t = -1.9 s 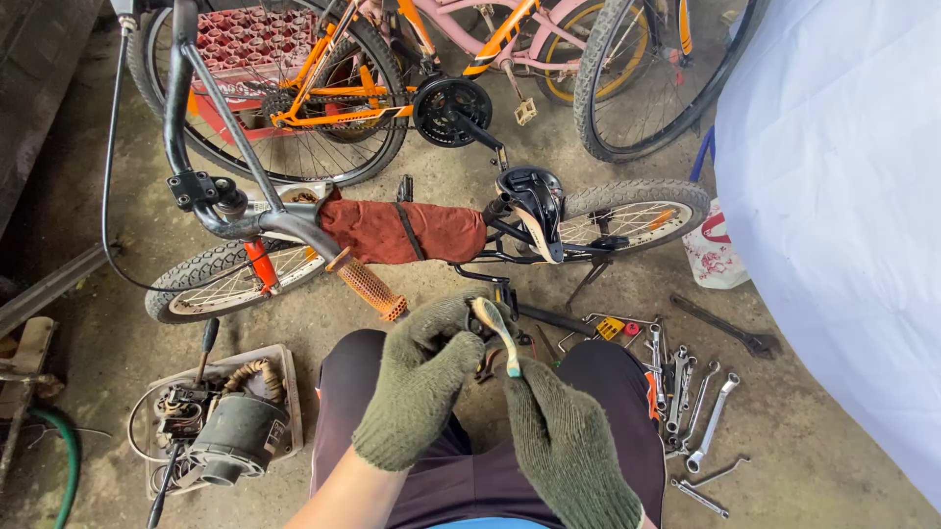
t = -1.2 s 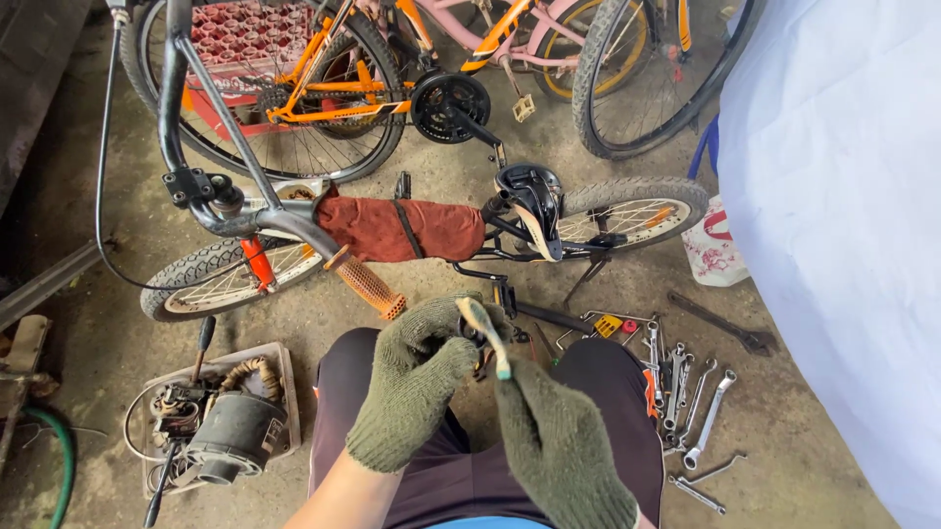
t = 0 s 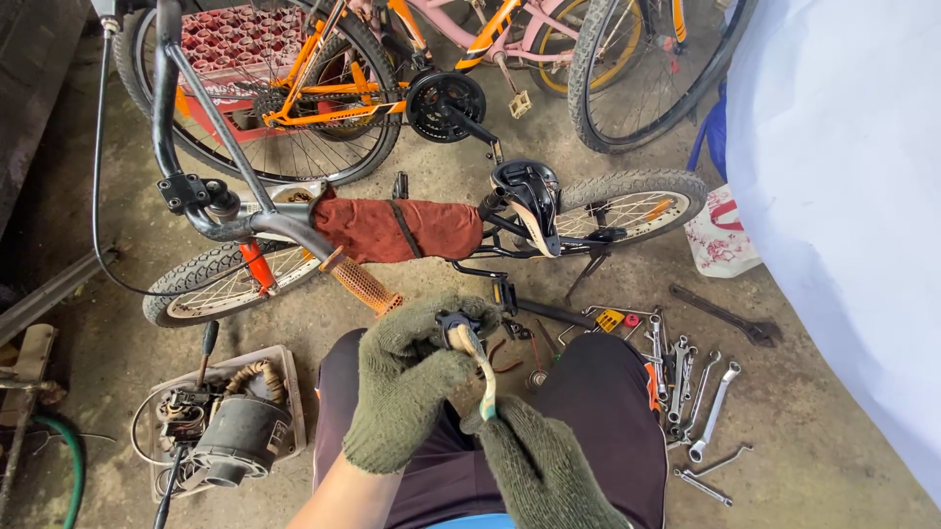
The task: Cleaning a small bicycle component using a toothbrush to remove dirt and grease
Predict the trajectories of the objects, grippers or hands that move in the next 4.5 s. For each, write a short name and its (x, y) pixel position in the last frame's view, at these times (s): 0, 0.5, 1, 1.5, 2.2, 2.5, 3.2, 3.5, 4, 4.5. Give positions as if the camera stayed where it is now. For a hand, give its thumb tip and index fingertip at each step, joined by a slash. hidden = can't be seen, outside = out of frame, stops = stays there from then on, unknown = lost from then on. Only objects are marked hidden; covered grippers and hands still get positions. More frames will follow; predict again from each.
toothbrush: (488, 379) (500, 346) (496, 356) (498, 363) (492, 367) (489, 360) (492, 354) (502, 338) (489, 349) (494, 359)
small black ring clamp: (454, 325) (459, 322) (467, 331) (458, 323) (460, 319) (457, 312) (464, 303) (468, 313) (460, 320) (465, 310)
left hand: (461, 375)/(468, 315) (458, 357)/(469, 301) (474, 358)/(487, 328) (467, 356)/(478, 311) (463, 344)/(471, 308) (458, 333)/(468, 303) (466, 332)/(483, 305) (472, 344)/(483, 288) (470, 347)/(483, 330) (467, 334)/(479, 310)
right hand: (485, 437)/(474, 415) (502, 393)/(498, 371) (488, 407)/(488, 401) (502, 412)/(496, 402) (492, 419)/(489, 408) (488, 417)/(486, 397) (488, 404)/(486, 391) (499, 391)/(494, 374) (487, 401)/(486, 391) (491, 409)/(491, 404)

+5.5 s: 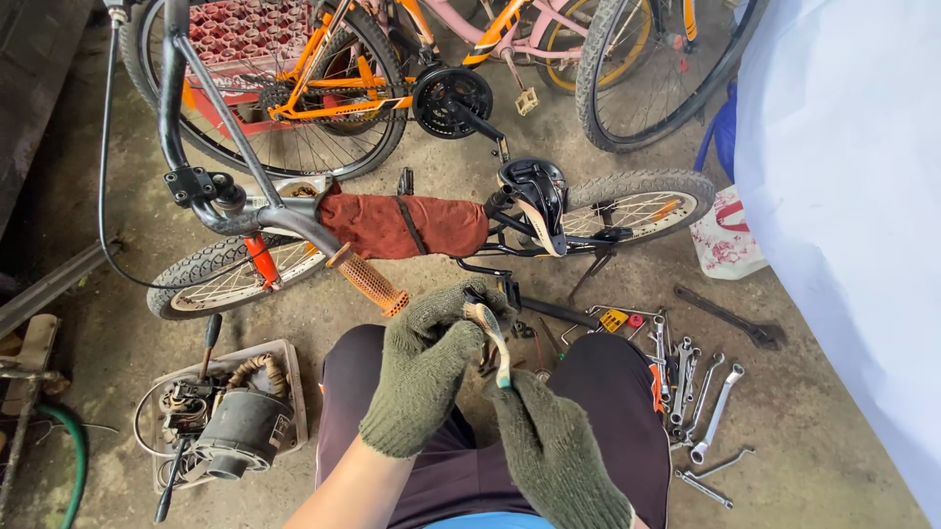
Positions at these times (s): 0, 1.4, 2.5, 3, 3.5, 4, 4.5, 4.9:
small black ring clamp: (472, 304) (468, 321) (470, 325) (470, 317) (480, 321) (469, 308) stops
left hand: (470, 339)/(486, 294) (487, 360)/(478, 300) (484, 361)/(479, 304) (473, 352)/(478, 300) (483, 354)/(499, 311) (465, 334)/(485, 298) (466, 336)/(482, 298) (466, 328)/(479, 295)
right hand: (494, 406)/(490, 392) (512, 423)/(507, 404) (515, 400)/(514, 378) (507, 413)/(499, 401) (510, 391)/(504, 377) (494, 393)/(492, 380) (503, 387)/(502, 377) (500, 391)/(496, 384)

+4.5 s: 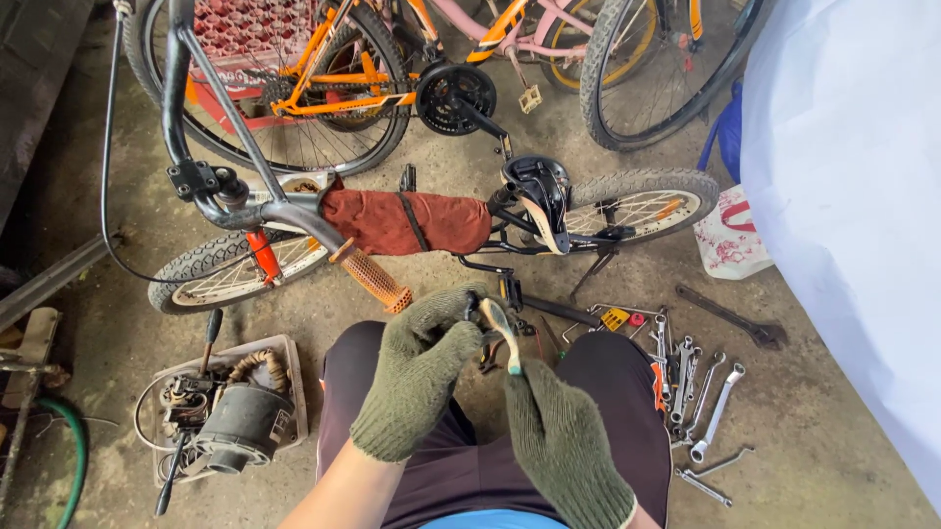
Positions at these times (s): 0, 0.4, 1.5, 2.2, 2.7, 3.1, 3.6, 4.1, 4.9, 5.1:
toothbrush: (512, 342) (507, 347) (513, 341) (509, 358) (565, 291) (557, 288) (609, 211) (605, 188) (571, 180) (571, 174)
small black ring clamp: (473, 310) (472, 311) (481, 320) (455, 302) (494, 318) (509, 306) (559, 213) (572, 188) (545, 180) (547, 178)
left hand: (469, 338)/(485, 299) (469, 330)/(482, 296) (477, 346)/(497, 309) (440, 315)/(458, 281) (486, 337)/(511, 301) (500, 321)/(524, 301) (500, 237)/(497, 226) (512, 247)/(507, 244) (505, 277)/(505, 272) (507, 274)/(508, 270)
right hand: (506, 388)/(505, 379) (503, 393)/(499, 385) (512, 390)/(508, 375) (509, 410)/(499, 400) (521, 346)/(518, 354) (522, 328)/(520, 335) (571, 232)/(573, 240) (595, 198)/(590, 210) (549, 199)/(558, 204) (550, 193)/(554, 201)

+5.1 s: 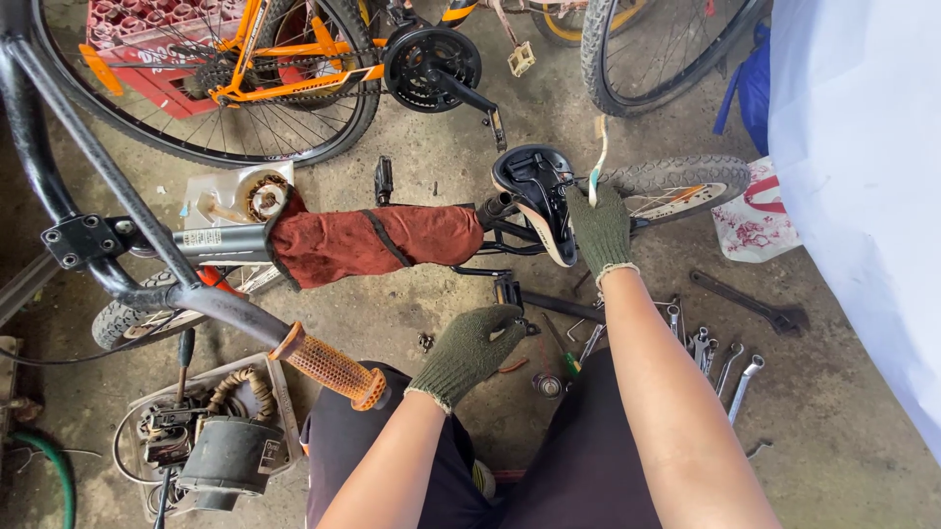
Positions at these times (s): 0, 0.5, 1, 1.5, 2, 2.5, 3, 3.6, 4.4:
toothbrush: (598, 165) (633, 170) (520, 294) (546, 300) (574, 349) (571, 392) (551, 345) (534, 327) (524, 333)
small black ring clamp: (568, 182) (608, 242) stops
black bicycle lever with clamp: hidden hidden hidden hidden hidden hidden (559, 326) (545, 351) (559, 345)
left hand: (517, 324)/(517, 311) (517, 318)/(518, 305) (532, 316)/(529, 301) (540, 316)/(542, 315) (581, 382)/(580, 354) (568, 428)/(582, 382) (558, 375)/(563, 359) (553, 394)/(563, 309) (569, 394)/(583, 327)
right hand: (569, 191)/(574, 201) (618, 194)/(606, 189) (511, 321)/(526, 309) (582, 336)/(582, 340) (559, 329)/(560, 323) (568, 340)/(574, 333) (553, 335)/(565, 328) (564, 353)/(553, 338) (556, 375)/(556, 357)

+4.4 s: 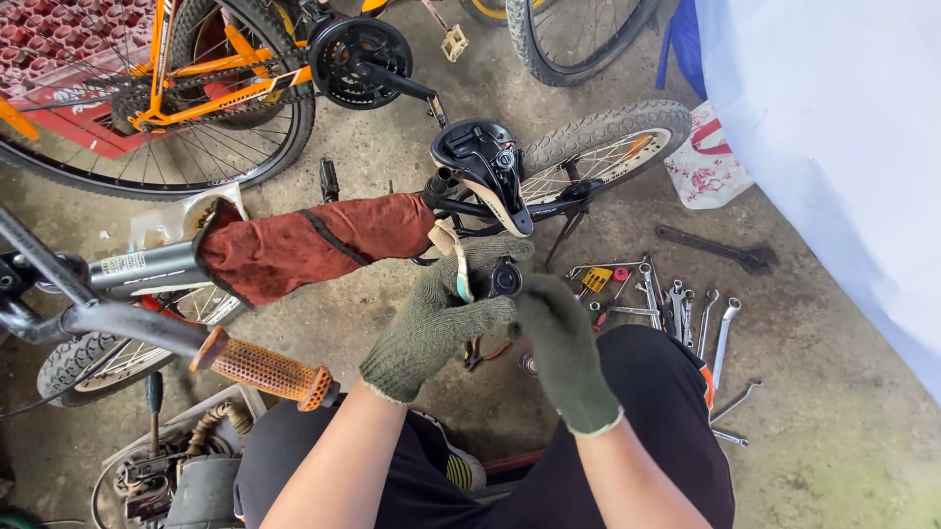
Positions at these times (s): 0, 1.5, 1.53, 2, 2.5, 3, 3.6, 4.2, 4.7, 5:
toothbrush: (460, 266) (496, 249) (495, 245) (541, 263) (522, 226) (534, 209) (481, 217) (492, 184) (560, 198) (578, 210)
black bicycle lever with clamp: (504, 279) (505, 295) (506, 295) hidden hidden hidden hidden (502, 215) (548, 220) (584, 192)
left hand: (514, 318)/(520, 250) (516, 249)/(503, 225) (517, 248)/(499, 219) (552, 285)/(551, 274) (525, 238)/(529, 232) (549, 224)/(553, 213) (497, 231)/(498, 214) (518, 210)/(499, 177) (569, 234)/(574, 173) (592, 225)/(597, 170)
right hand: (514, 316)/(508, 295) (502, 302)/(516, 264) (505, 299)/(522, 261) (527, 311)/(527, 296) (557, 313)/(562, 316) (598, 306)/(595, 300) (559, 298)/(559, 302) (527, 230)/(521, 236) (566, 214)/(547, 207) (587, 209)/(567, 207)

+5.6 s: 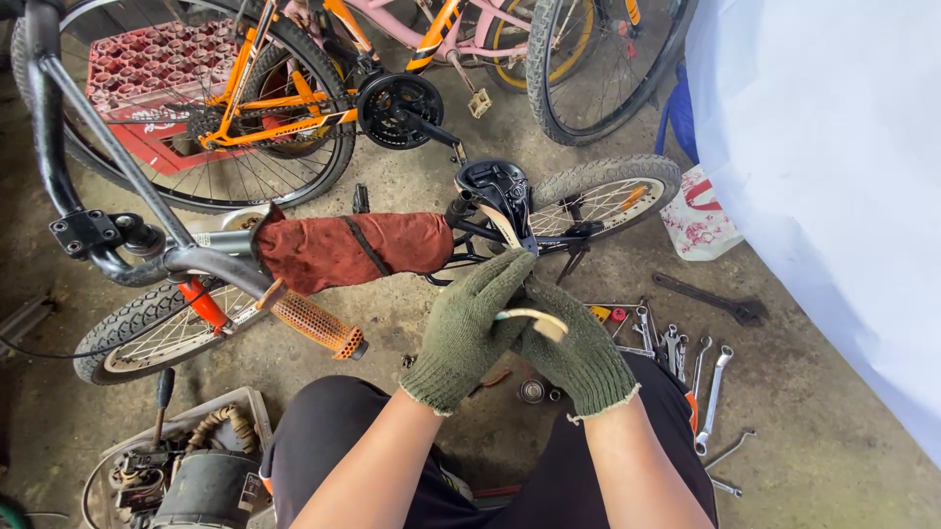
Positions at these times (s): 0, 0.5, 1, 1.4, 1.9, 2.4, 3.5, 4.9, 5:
toothbrush: (522, 313) (484, 310) (478, 329) (475, 374) (501, 341) (495, 344) (492, 327) (481, 322) (475, 320)
black bicycle lever with clamp: (513, 281) (517, 294) (492, 326) (445, 313) (471, 322) (471, 317) (470, 313) (452, 301) (458, 284)
left hand: (528, 321)/(530, 257) (520, 318)/(510, 274) (512, 325)/(488, 304) (469, 312)/(431, 283) (482, 333)/(479, 298) (464, 329)/(471, 294) (455, 321)/(464, 290) (433, 297)/(451, 273) (430, 290)/(457, 262)
right hand: (514, 331)/(511, 279) (489, 359)/(494, 315) (473, 378)/(488, 337) (482, 400)/(475, 391) (510, 390)/(506, 351) (497, 396)/(495, 359) (485, 381)/(480, 356) (482, 370)/(485, 352) (478, 366)/(478, 348)

